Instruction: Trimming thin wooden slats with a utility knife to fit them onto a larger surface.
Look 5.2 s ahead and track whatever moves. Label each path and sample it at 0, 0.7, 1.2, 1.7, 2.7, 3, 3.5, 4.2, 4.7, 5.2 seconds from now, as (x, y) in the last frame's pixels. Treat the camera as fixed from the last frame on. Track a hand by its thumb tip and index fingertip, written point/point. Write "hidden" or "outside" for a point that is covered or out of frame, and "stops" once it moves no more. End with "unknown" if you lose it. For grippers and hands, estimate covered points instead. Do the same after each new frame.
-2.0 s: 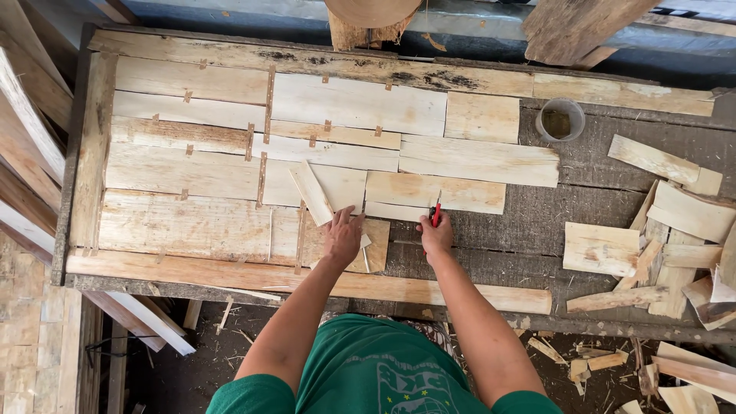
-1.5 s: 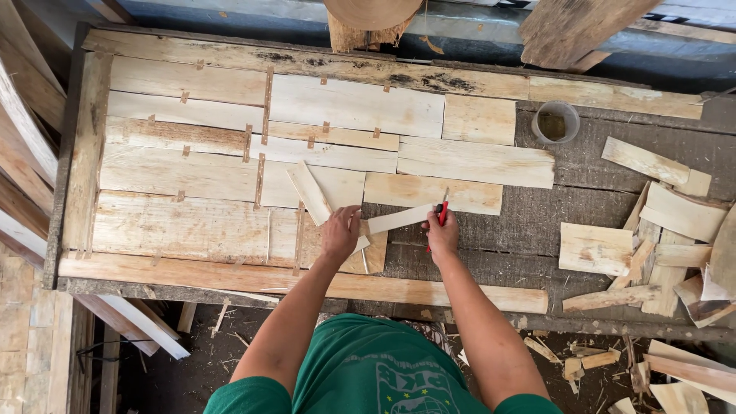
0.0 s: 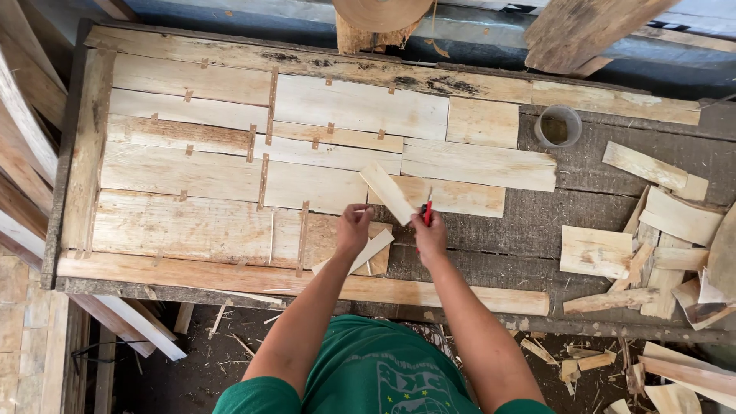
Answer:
red utility knife: (428, 212) (444, 211) (439, 213) (438, 213) (438, 211) (437, 211) (436, 210) (437, 208) (442, 211) (443, 210)
short pale wooden slat: (389, 193) (404, 215) (400, 217) (401, 216) (397, 215) (397, 215) (396, 216) (398, 216) stops
left hand: (371, 210)/(366, 209) (363, 237)/(369, 213) (363, 238)/(370, 218) (364, 234)/(368, 218) stops
right hand: (414, 216)/(417, 212) (434, 215)/(435, 209) (431, 216)/(433, 212) (432, 215)/(435, 208) (428, 215)/(436, 211) (428, 214)/(437, 209) (429, 214)/(436, 210) (431, 212)/(437, 208) stops

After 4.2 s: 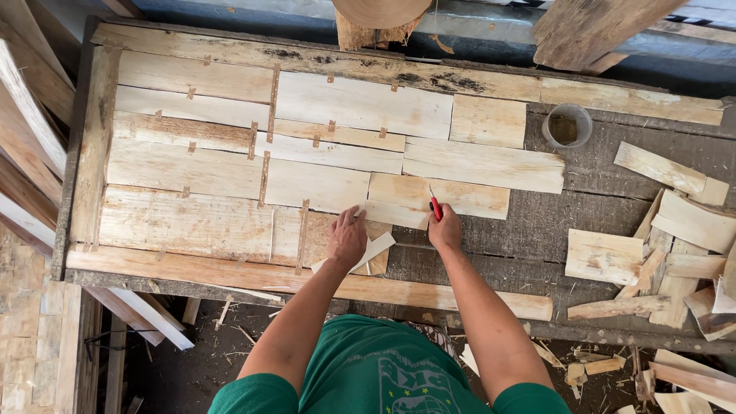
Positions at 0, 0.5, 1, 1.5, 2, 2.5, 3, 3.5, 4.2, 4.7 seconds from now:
red utility knife: (436, 208) (442, 211) (443, 210) (440, 210) (442, 210) (430, 207) (389, 209) (386, 207) stops
left hand: (364, 230)/(362, 211) (362, 225)/(365, 209) (360, 229)/(372, 210) (361, 239)/(381, 216) stops
right hand: (431, 211)/(436, 208) (434, 212)/(439, 209) (435, 213)/(440, 207) (431, 214)/(438, 209) (431, 212)/(440, 208) (420, 213)/(427, 208) (388, 213)/(387, 204) (384, 212)/(383, 201) stops

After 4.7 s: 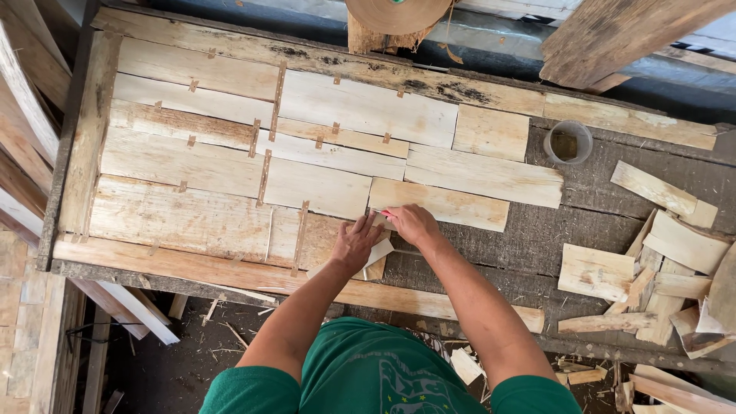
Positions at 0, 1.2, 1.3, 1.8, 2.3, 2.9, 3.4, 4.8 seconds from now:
red utility knife: (388, 214) (407, 218) (411, 219) (423, 222) (427, 222) (436, 224) (455, 228) (434, 246)
right hand: (389, 217)/(387, 213) (406, 221)/(402, 215) (411, 223)/(407, 218) (424, 225)/(419, 219) (428, 228)/(423, 220) (436, 228)/(430, 225) (454, 233)/(452, 233) (437, 253)/(438, 244)

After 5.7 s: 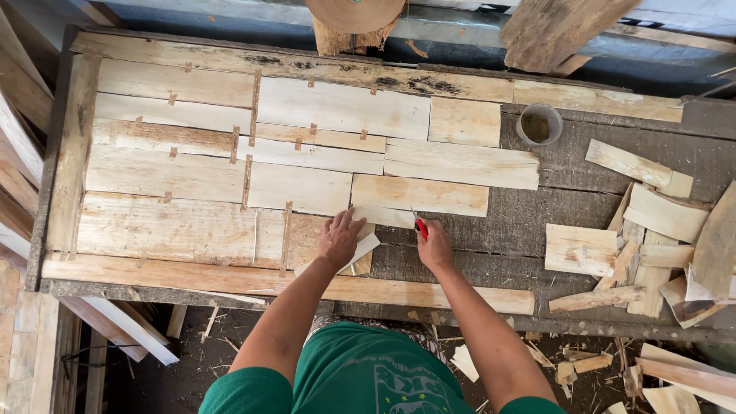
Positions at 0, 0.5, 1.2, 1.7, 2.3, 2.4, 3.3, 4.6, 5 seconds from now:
red utility knife: (421, 227) (420, 228) (420, 226) (424, 223) (433, 223) (447, 221) (470, 219) (423, 224) (423, 224)
left hand: (353, 236)/(364, 217) (359, 240)/(354, 212) (361, 242)/(356, 216) (360, 243)/(357, 206) (362, 245)/(353, 202) (360, 244)/(353, 202) (360, 243)/(353, 201) (360, 243)/(352, 213) (360, 242)/(351, 212)
right hand: (419, 232)/(420, 219) (418, 231)/(420, 219) (417, 230)/(419, 219) (423, 231)/(423, 211) (430, 230)/(432, 209) (442, 226)/(449, 209) (464, 225)/(477, 208) (412, 230)/(427, 224) (412, 230)/(426, 224)

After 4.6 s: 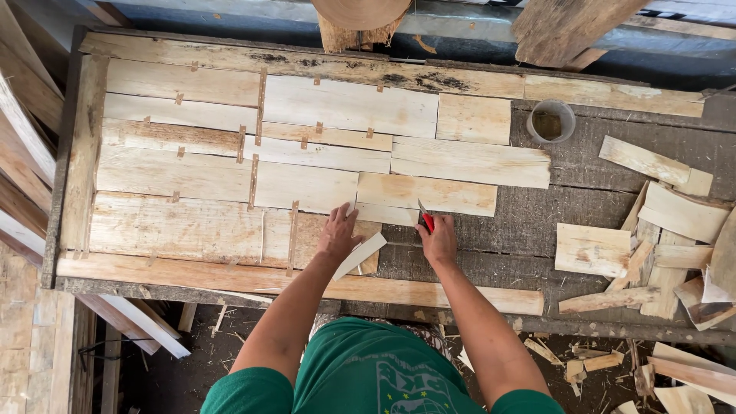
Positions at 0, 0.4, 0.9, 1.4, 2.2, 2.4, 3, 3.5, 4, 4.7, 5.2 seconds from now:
red utility knife: (427, 220) (427, 219) (429, 221) (428, 224) (397, 237) (391, 241) (389, 246) (412, 240) (413, 237) (402, 246) (420, 252)
left hand: (363, 239)/(354, 208) (363, 238)/(354, 208) (366, 237)/(354, 209) (350, 219)/(354, 207) (356, 267)/(336, 231) (354, 263)/(334, 230) (347, 255)/(332, 239) (353, 245)/(353, 224) (351, 249)/(353, 227) (350, 255)/(353, 231) (368, 254)/(368, 229)
right hand: (415, 226)/(430, 219) (415, 225)/(430, 220) (423, 222)/(431, 218) (418, 227)/(429, 220) (387, 241)/(394, 234) (382, 243)/(390, 235) (380, 249)/(389, 243) (409, 245)/(414, 230) (410, 243)/(415, 227) (400, 253)/(405, 238) (415, 254)/(424, 242)

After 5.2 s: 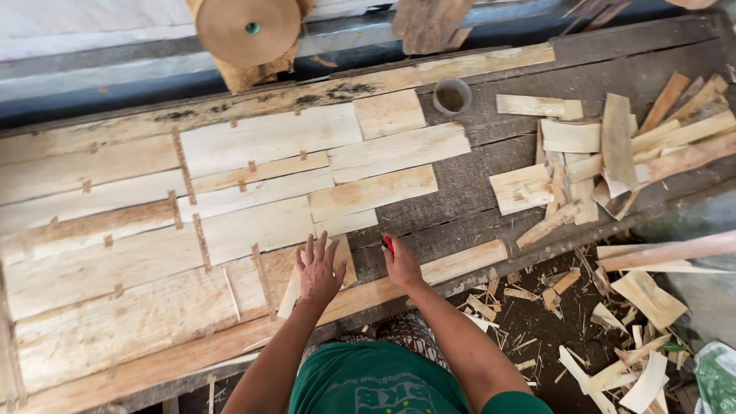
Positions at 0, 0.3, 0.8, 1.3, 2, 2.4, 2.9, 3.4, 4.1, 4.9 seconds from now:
red utility knife: (388, 244) (421, 235) (509, 207) (517, 213) (421, 230) (412, 230) (402, 231) stops
wide stained wooden slat: (522, 189) (522, 189) (522, 189) (517, 180) (399, 237) (388, 240) (382, 241) stops
left hand: (344, 263)/(335, 240) (379, 252)/(375, 230) (425, 240)/(415, 219) (425, 233)/(417, 213) (381, 252)/(375, 255) (355, 257)/(353, 249) (350, 269)/(351, 255) (358, 273)/(352, 252) (347, 272)/(351, 250) (362, 274)/(357, 243)
right hand: (384, 247)/(388, 234) (415, 237)/(420, 228) (502, 199)/(501, 204) (508, 202)/(508, 206) (406, 240)/(408, 234) (402, 240)/(404, 236) (395, 241)/(399, 239) (392, 241)/(396, 234) stops

